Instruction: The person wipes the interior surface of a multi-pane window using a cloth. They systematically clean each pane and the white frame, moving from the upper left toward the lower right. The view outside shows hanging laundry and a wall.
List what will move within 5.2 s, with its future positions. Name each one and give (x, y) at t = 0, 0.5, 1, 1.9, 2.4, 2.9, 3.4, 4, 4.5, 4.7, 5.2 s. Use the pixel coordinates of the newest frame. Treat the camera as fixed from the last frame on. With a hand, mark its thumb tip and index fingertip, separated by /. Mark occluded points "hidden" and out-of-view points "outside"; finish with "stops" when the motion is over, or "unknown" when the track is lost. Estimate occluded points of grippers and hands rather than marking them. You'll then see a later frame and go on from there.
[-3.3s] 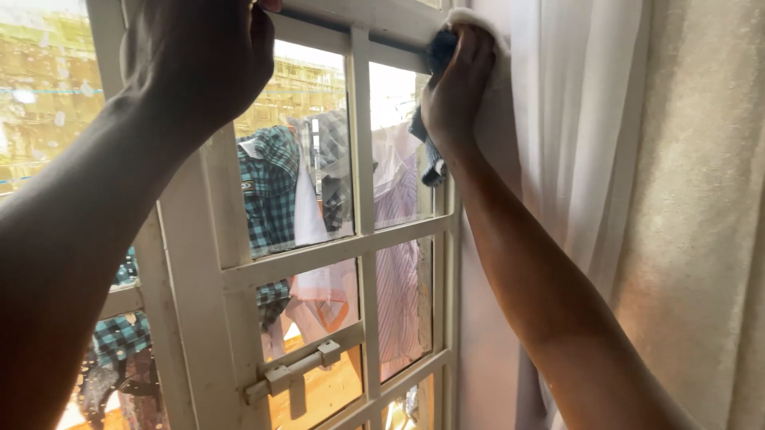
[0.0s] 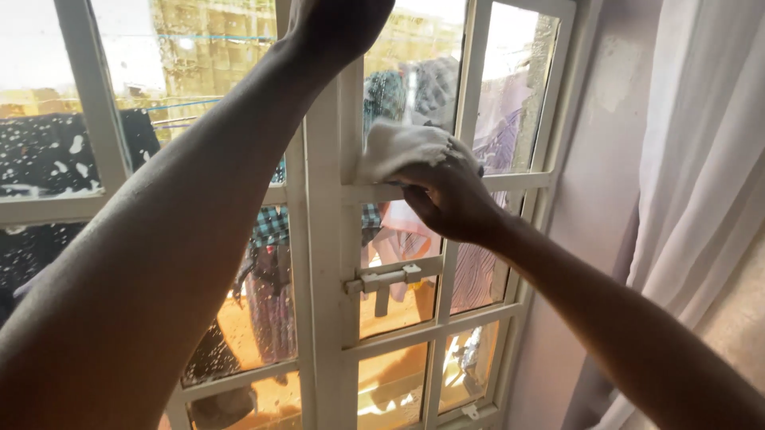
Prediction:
white and blue cleaning cloth: (406, 149) (392, 173) (368, 29) (410, 114) (419, 157) (405, 190) (410, 186) (463, 217) (513, 202) (505, 258) (498, 253)
right hand: (399, 167)/(369, 161) (404, 198)/(371, 187) (335, 59)/outside (390, 149)/(393, 101) (399, 155)/(405, 147) (374, 182)/(369, 157) (383, 207)/(385, 171) (461, 212)/(468, 189) (512, 183)/(516, 174) (502, 255)/(512, 228) (486, 251)/(499, 226)

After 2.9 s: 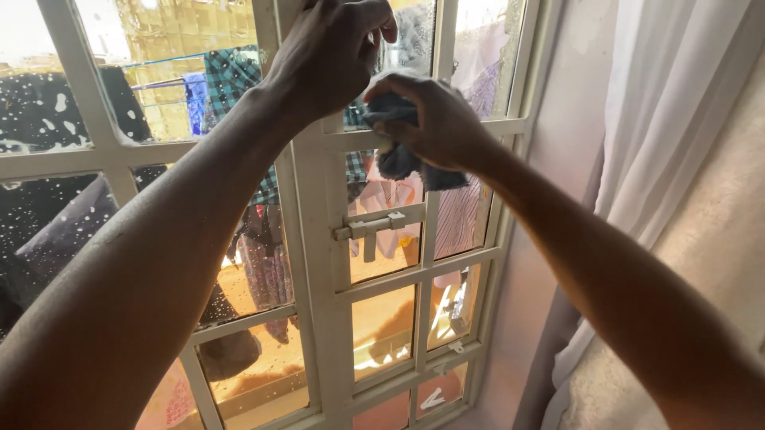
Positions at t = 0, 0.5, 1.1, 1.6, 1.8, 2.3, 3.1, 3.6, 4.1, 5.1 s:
white and blue cleaning cloth: (406, 134) (412, 130) (465, 159) (513, 143) (504, 202) (498, 197) (550, 86) (509, 265) (487, 265) (459, 189)
left hand: (364, 40)/(385, 39) (368, 46)/(384, 51) (367, 68)/(379, 70) (356, 90)/(363, 98) (357, 91)/(365, 101) (358, 91)/(363, 104) (356, 92)/(343, 108) (355, 87)/(347, 103) (353, 97)/(348, 105) (400, 242)/(427, 221)
right hand: (375, 126)/(369, 99) (385, 154)/(386, 113) (463, 154)/(470, 131) (512, 124)/(517, 114) (501, 200)/(512, 173) (486, 196)/(499, 171) (564, 65)/(566, 50) (501, 277)/(500, 241) (472, 257)/(483, 235) (441, 193)/(469, 164)

